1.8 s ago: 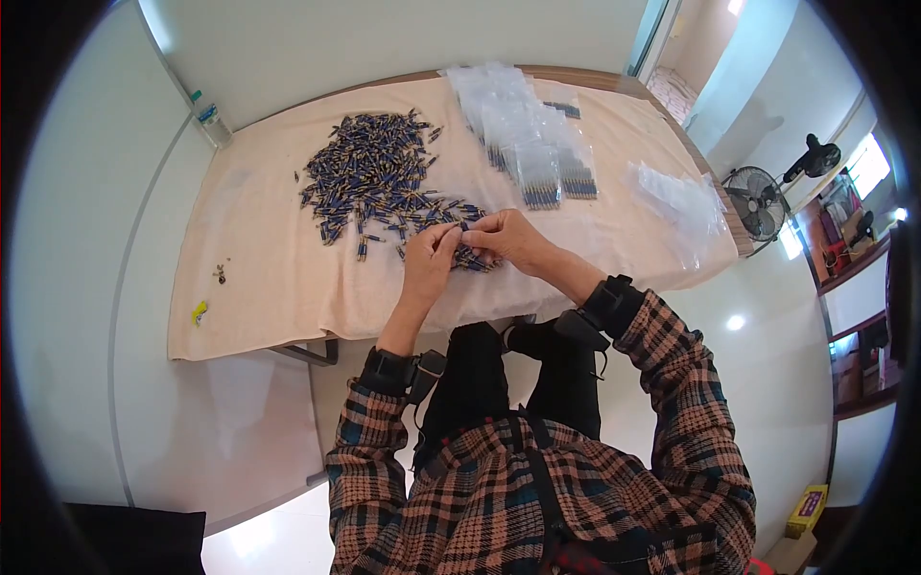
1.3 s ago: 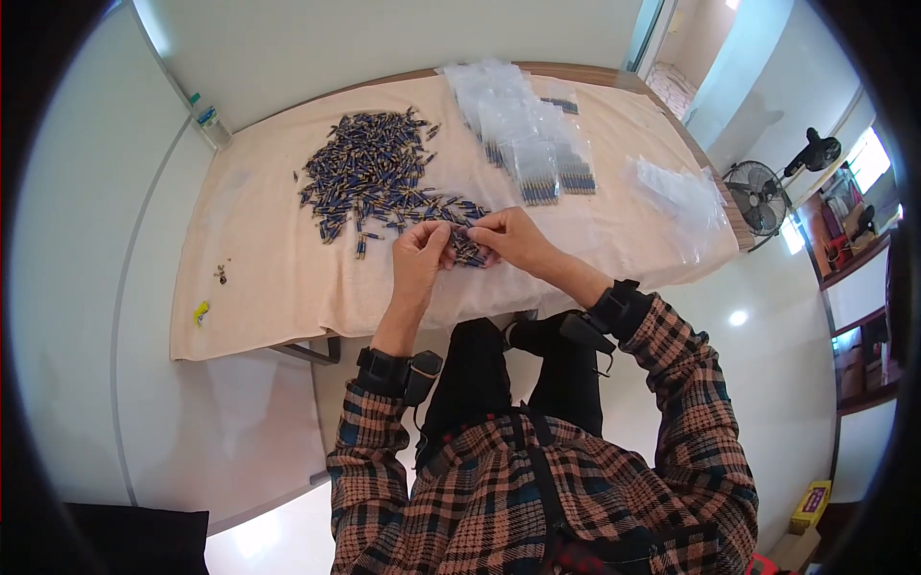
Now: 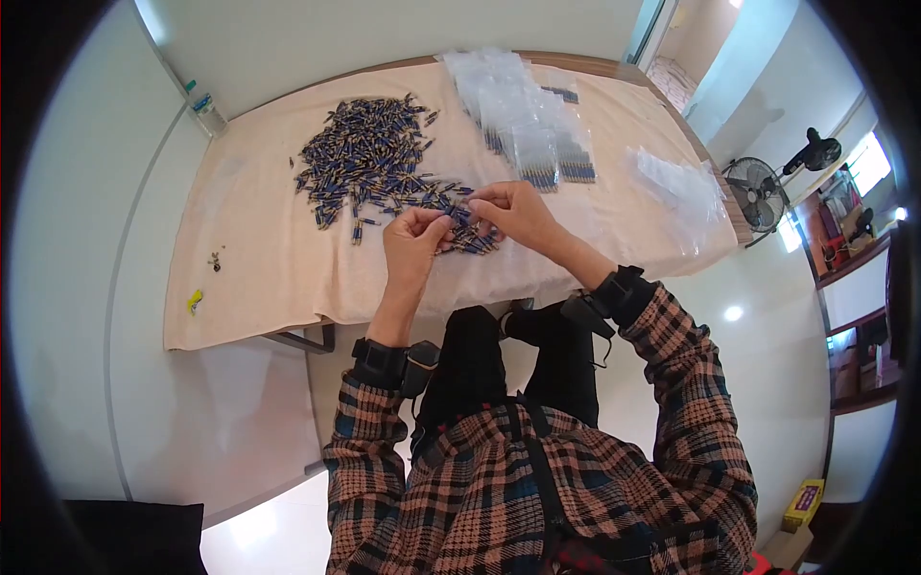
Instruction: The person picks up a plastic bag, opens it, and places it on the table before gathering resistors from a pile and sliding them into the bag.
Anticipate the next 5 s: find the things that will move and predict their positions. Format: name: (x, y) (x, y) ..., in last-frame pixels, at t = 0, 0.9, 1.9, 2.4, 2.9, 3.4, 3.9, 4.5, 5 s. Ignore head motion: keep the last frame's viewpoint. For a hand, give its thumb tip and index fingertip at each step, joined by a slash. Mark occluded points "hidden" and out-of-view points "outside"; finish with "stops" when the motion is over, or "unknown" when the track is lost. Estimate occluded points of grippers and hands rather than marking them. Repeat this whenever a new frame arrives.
bunch of blue and gold resistors: (463, 206) (475, 222) (513, 229) (550, 245) (583, 267) (614, 215) (604, 222) (579, 224) (576, 216)
left hand: (448, 217)/(445, 216) (437, 227)/(436, 228) (509, 231)/(508, 228) (544, 247)/(543, 242) (578, 267)/(578, 263) (550, 242)/(553, 227) stops
right hand: (473, 206)/(468, 208) (480, 228)/(483, 223) (528, 232)/(524, 207) (566, 245)/(559, 235) (601, 264)/(593, 259) (627, 212)/(621, 211) (614, 219)/(608, 219) (595, 225)/(593, 220) (594, 222)/(595, 199)

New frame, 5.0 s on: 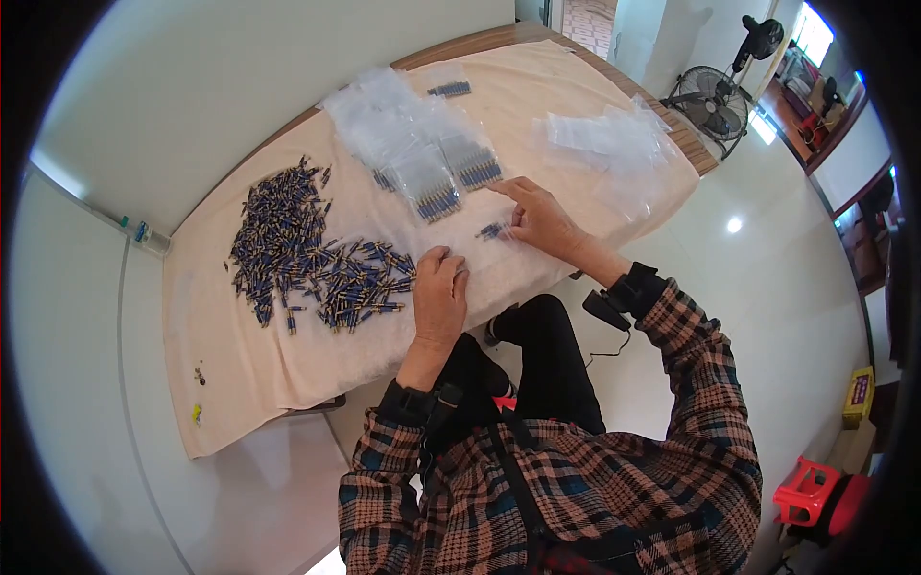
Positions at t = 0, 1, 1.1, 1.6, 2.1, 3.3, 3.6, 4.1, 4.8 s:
left hand: (463, 274)/(460, 259) (458, 276)/(454, 264) (447, 280)/(444, 268) (339, 308)/(331, 296) (338, 309)/(323, 289) (369, 287)/(361, 269) (380, 278)/(382, 266) (379, 276)/(381, 274) (374, 271)/(375, 269)
right hand: (504, 231)/(498, 205) (512, 226)/(496, 205) (517, 210)/(501, 192) (377, 278)/(361, 263) (349, 299)/(332, 284) (391, 272)/(382, 255) (388, 277)/(374, 258) (383, 274)/(368, 252) (386, 267)/(378, 255)

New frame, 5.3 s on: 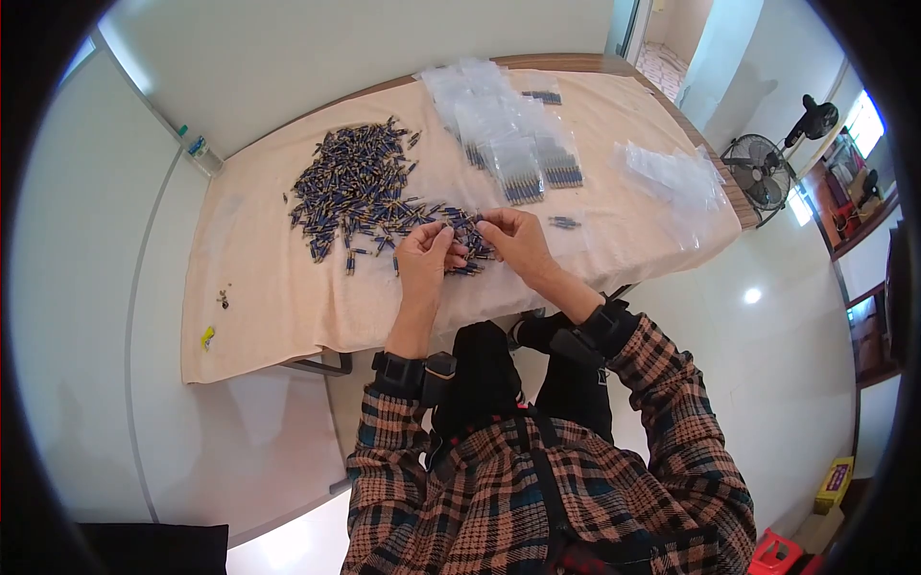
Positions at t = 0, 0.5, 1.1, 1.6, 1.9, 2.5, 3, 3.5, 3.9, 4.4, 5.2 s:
bunch of blue and gold resistors: (473, 221) (468, 227) (471, 227) (478, 237) (484, 242) (504, 262) (517, 269) (525, 253) (545, 261) (617, 226) (573, 233)
left hand: (449, 228)/(449, 226) (459, 230)/(461, 226) (467, 233)/(468, 232) (471, 238)/(472, 237) (475, 241)/(475, 236) (499, 253)/(501, 250) (515, 264)/(516, 262) (512, 248)/(514, 251) (536, 257)/(537, 261) (542, 253)/(546, 239) (542, 256)/(545, 245)
right hand: (480, 227)/(478, 224) (474, 233)/(469, 227) (479, 233)/(476, 228) (481, 244)/(480, 244) (492, 247)/(489, 245) (509, 267)/(508, 270) (519, 278)/(521, 279) (530, 263)/(527, 248) (559, 261)/(555, 251) (627, 225)/(623, 223) (587, 231)/(585, 229)

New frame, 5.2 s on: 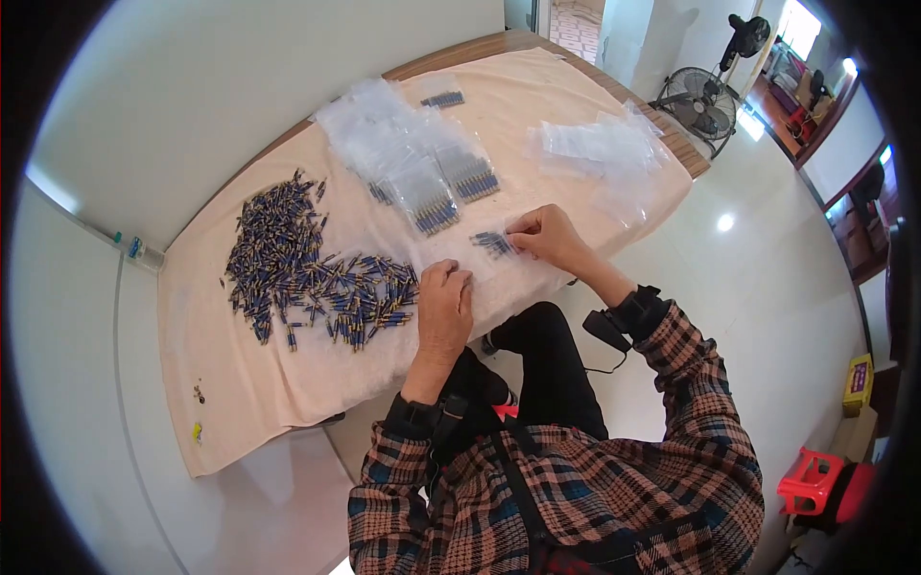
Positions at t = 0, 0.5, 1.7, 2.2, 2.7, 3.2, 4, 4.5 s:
left hand: (466, 287)/(466, 274) (466, 286)/(465, 276) (463, 289)/(467, 277) (463, 288)/(464, 279) (442, 340)/(444, 327) (345, 327)/(341, 312) (348, 317)/(351, 300) (356, 337)/(341, 328)
right hand: (510, 242)/(510, 240) (517, 248)/(510, 232) (512, 244)/(512, 227) (503, 247)/(507, 222) (490, 264)/(476, 243) (402, 292)/(389, 278) (364, 268)/(350, 264) (385, 286)/(373, 279)

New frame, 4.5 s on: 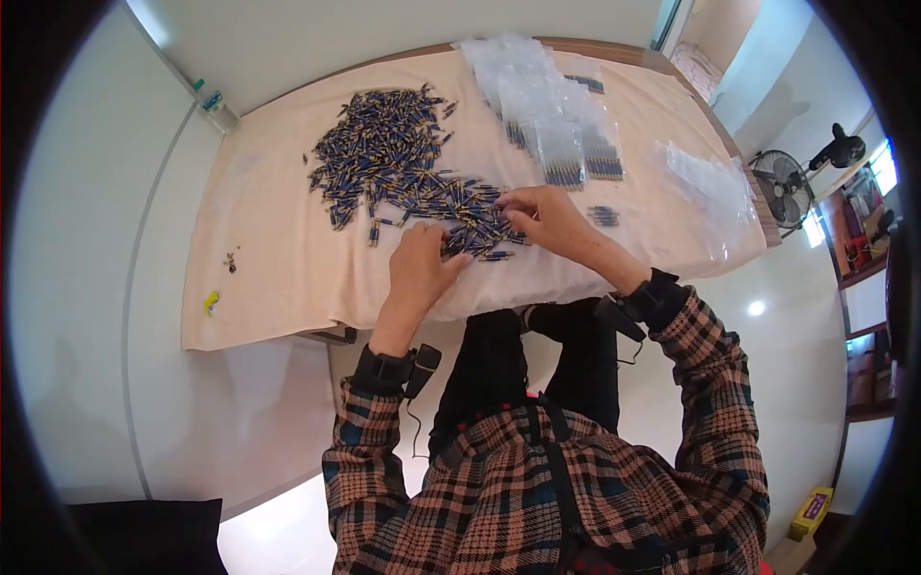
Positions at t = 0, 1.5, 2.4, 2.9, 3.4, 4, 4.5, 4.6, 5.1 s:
bunch of blue and gold resistors: hidden (495, 218) (529, 243) (569, 272) (609, 311) (646, 229) (628, 232) (624, 233) (612, 236)
left hand: (456, 253)/(444, 240) (473, 218)/(473, 214) (525, 232)/(533, 237) (565, 272)/(568, 278) (605, 307)/(610, 302) (581, 254)/(584, 241) stops
right hand: (513, 215)/(501, 204) (504, 220)/(504, 225) (531, 249)/(528, 268) (581, 278)/(579, 276) (619, 307)/(615, 304) (654, 226)/(653, 233) (637, 230)/(636, 236) (633, 231)/(633, 238) (625, 238)/(623, 232)

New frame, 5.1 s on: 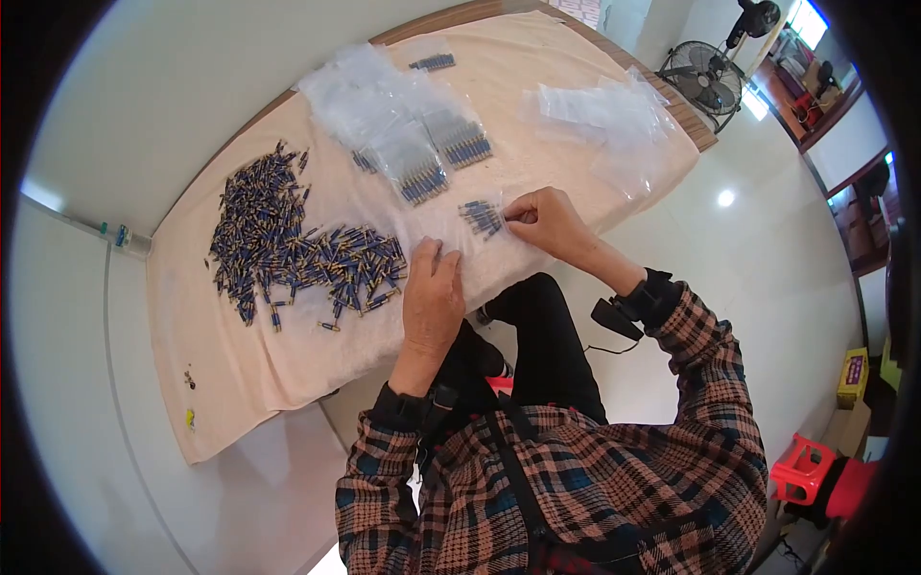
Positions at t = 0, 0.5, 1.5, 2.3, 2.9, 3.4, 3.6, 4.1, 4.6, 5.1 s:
bunch of blue and gold resistors: hidden hidden hidden hidden (365, 240) (363, 250) (365, 247) (354, 260) (393, 268) (520, 242)
right hand: (508, 224)/(506, 217) (505, 227)/(507, 220) (504, 228)/(506, 219) (363, 274)/(351, 248) (372, 246)/(367, 240) (373, 249)/(369, 246) (374, 248)/(371, 247) (362, 264)/(364, 260) (405, 275)/(404, 271) (533, 242)/(527, 238)

